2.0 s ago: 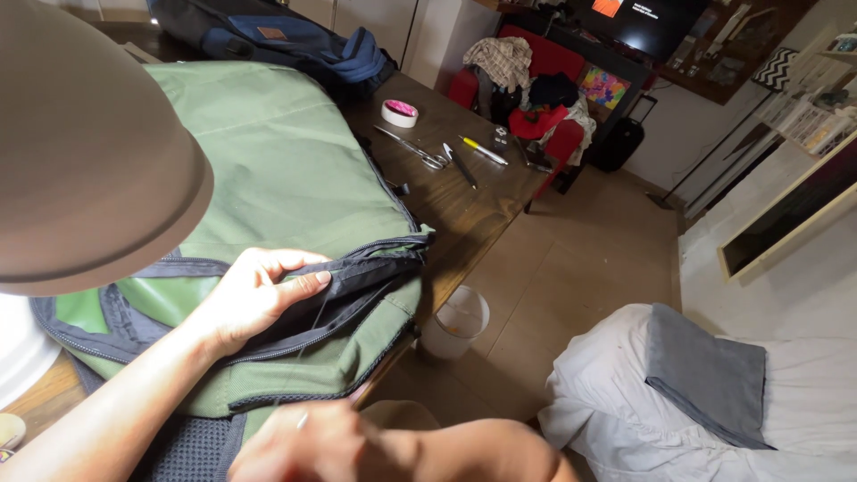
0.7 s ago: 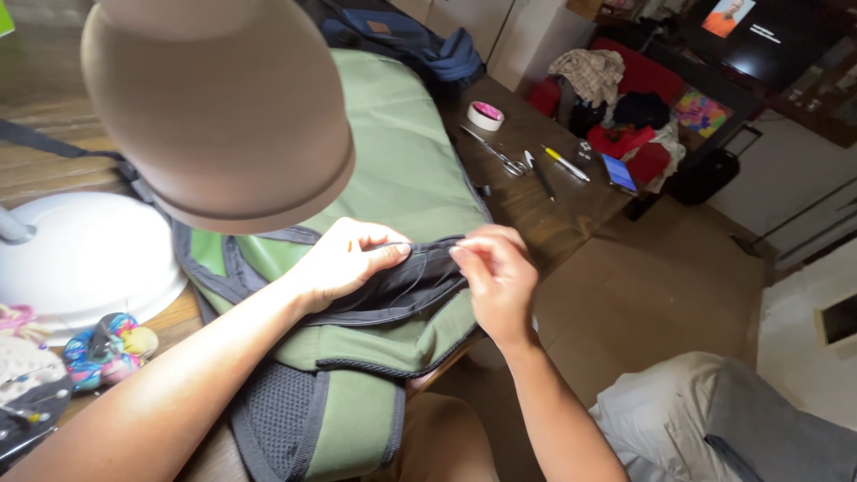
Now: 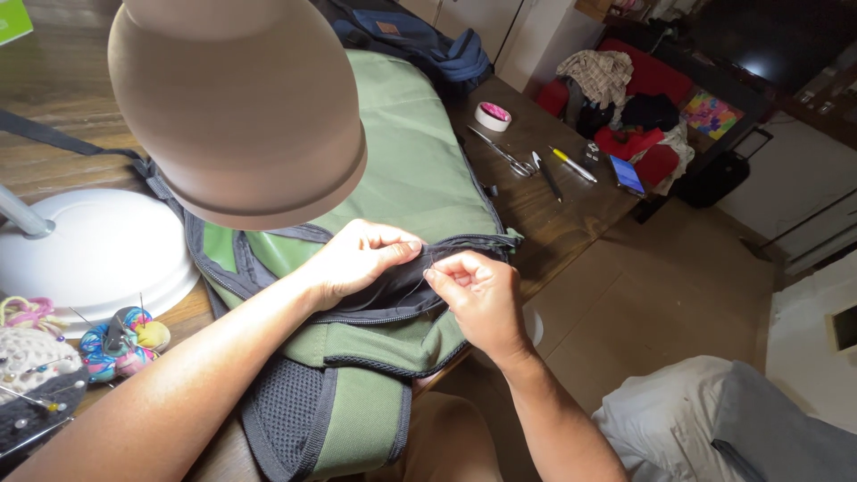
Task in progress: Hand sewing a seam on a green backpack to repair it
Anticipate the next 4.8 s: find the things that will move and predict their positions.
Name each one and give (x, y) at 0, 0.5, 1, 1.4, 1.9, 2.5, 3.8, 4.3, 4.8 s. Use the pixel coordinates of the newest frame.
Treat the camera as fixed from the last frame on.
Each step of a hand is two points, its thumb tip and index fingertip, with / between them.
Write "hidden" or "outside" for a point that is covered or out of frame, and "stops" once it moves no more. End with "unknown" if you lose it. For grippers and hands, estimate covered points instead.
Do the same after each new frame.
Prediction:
sewing needle with thread: (431, 265) (433, 264) (429, 261) (430, 262) (429, 262) (428, 259) (519, 145) (444, 238) (436, 253)
left hand: (423, 246)/(431, 253) (419, 247)/(428, 253) (419, 248)/(427, 256) (418, 247)/(426, 256) (420, 246)/(427, 254) (420, 248)/(426, 257) (426, 271)/(434, 264) (418, 258)/(425, 245) (424, 281)/(414, 261)
right hand: (432, 272)/(431, 273) (432, 274)/(431, 273) (429, 269)/(430, 267) (430, 267)/(429, 269) (428, 268)/(428, 268) (427, 264)/(432, 263) (562, 120)/(565, 109) (450, 220)/(451, 229) (442, 244)/(446, 248)

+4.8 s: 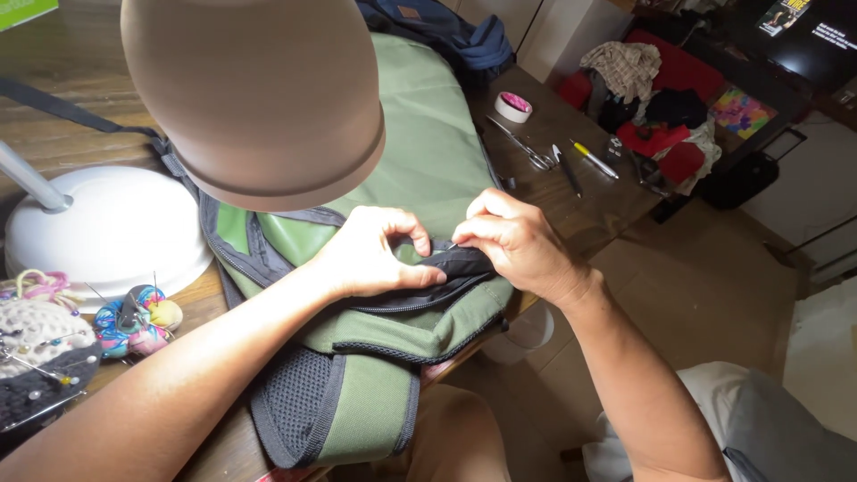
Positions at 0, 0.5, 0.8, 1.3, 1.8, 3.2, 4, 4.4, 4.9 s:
sewing needle with thread: (450, 246) (443, 246) (440, 247) (438, 252) (441, 253) hidden (439, 264) stops
right hand: (456, 238)/(460, 242) (448, 235)/(452, 240) (442, 239)/(451, 246) (438, 244)/(445, 253) (439, 248)/(441, 250) outside (442, 270)/(442, 265) (443, 273)/(442, 270) (440, 265)/(441, 266)

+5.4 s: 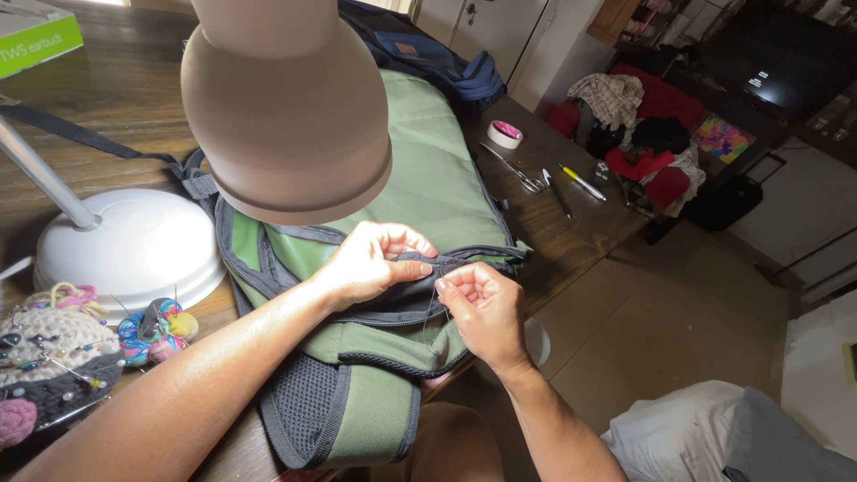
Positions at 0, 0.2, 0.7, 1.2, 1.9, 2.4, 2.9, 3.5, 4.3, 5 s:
sewing needle with thread: (439, 274) (440, 277) (440, 273) (436, 271) (449, 223) (615, 212) (441, 261) (443, 260) (436, 271) (424, 282)
left hand: (431, 273)/(432, 257) (432, 271)/(431, 260) (433, 267)/(433, 261) (431, 273)/(434, 261) (430, 270)/(419, 242) (433, 270)/(423, 260) (431, 272)/(431, 261) (431, 283)/(432, 263) (432, 291)/(432, 281) (426, 280)/(431, 271)
right hand: (441, 278)/(441, 282) (443, 283)/(444, 287) (442, 276)/(442, 281) (438, 273)/(445, 274) (460, 209)/(456, 211) (658, 137)/(649, 154) (449, 254)/(454, 257) (446, 248)/(458, 259) (433, 269)/(445, 270) (425, 299)/(422, 293)

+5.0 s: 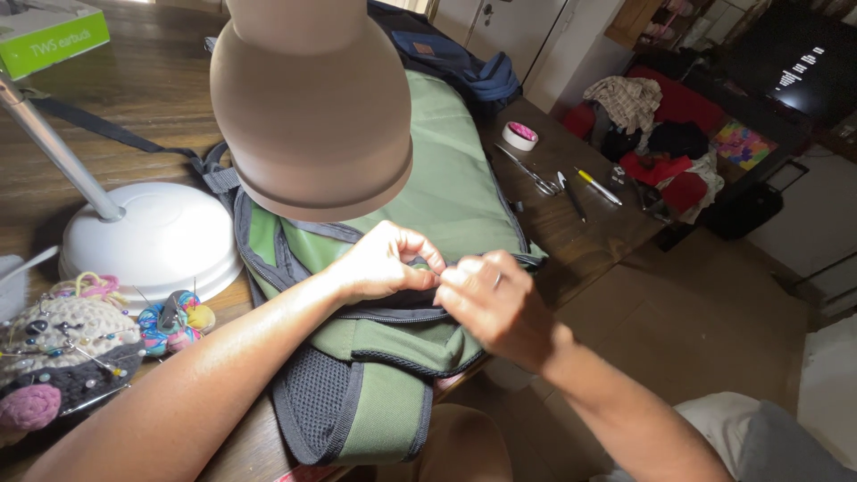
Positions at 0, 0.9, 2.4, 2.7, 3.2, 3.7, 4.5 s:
sewing needle with thread: (439, 283) (454, 278) (450, 278) (451, 276) (451, 273) (452, 273) (447, 266)
left hand: (440, 280)/(444, 272) (444, 277)/(446, 258) (442, 270)/(446, 255) (442, 269)/(443, 261) (441, 272)/(440, 258) (445, 267)/(447, 258) (442, 270)/(442, 253)
right hand: (439, 300)/(436, 294) (453, 288)/(457, 285) (455, 286)/(455, 280) (456, 285)/(456, 278) (454, 282)/(454, 275) (455, 282)/(455, 277) (450, 269)/(453, 266)

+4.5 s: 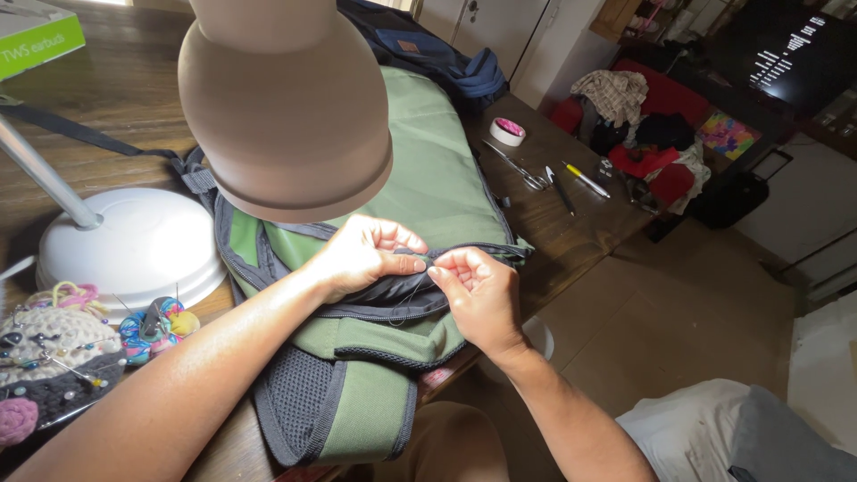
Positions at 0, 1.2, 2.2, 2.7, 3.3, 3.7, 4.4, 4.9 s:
sewing needle with thread: (430, 264) (419, 249) (514, 147) (467, 179) hidden hidden hidden (458, 255)
left hand: (424, 268)/(425, 251) (422, 270)/(407, 221) (414, 280)/(411, 265) (420, 271)/(407, 266) (395, 263)/(398, 229) (389, 260)/(388, 241) (418, 272)/(417, 258) (432, 287)/(431, 269)
right hand: (433, 267)/(435, 264) (420, 252)/(420, 244) (549, 113)/(550, 112) (492, 166)/(494, 167) (461, 240)/(464, 241) (467, 240)/(471, 240) (465, 246)/(470, 245) (461, 250)/(466, 251)

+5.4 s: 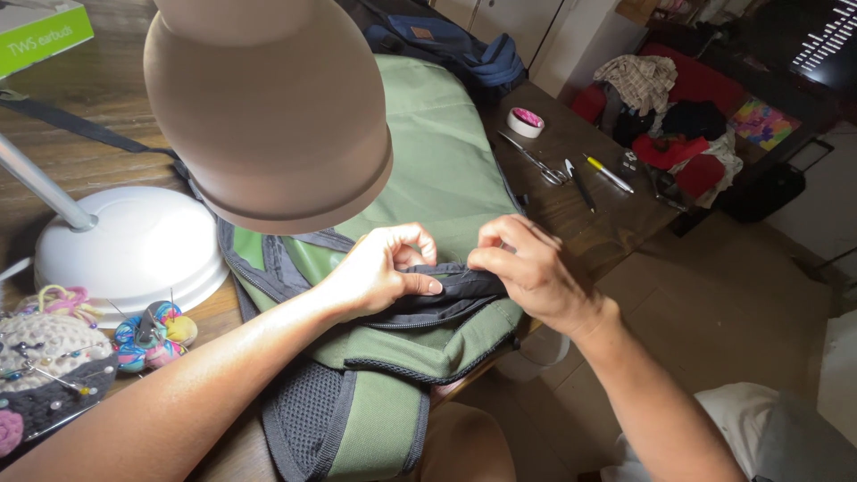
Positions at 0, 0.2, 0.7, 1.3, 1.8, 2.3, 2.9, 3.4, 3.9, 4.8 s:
sewing needle with thread: (467, 264) (460, 264) (459, 269) (460, 273) (459, 274) (457, 279) (450, 286) (485, 324) (456, 448) (458, 286)
left hand: (442, 290)/(435, 265) (441, 292)/(437, 272) (442, 292)/(447, 282) (444, 286)/(448, 280) (440, 288)/(445, 283) (440, 288)/(444, 284) (441, 286)/(445, 276) (440, 285)/(435, 260) (446, 291)/(451, 284) (449, 283)/(456, 277)
right hand: (477, 250)/(476, 262) (468, 244)/(474, 260) (475, 246)/(481, 270) (465, 253)/(473, 275) (454, 269)/(463, 272) (463, 293)/(454, 265) (453, 292)/(450, 286) (506, 359)/(497, 359) (472, 434)/(479, 445) (456, 294)/(459, 295)

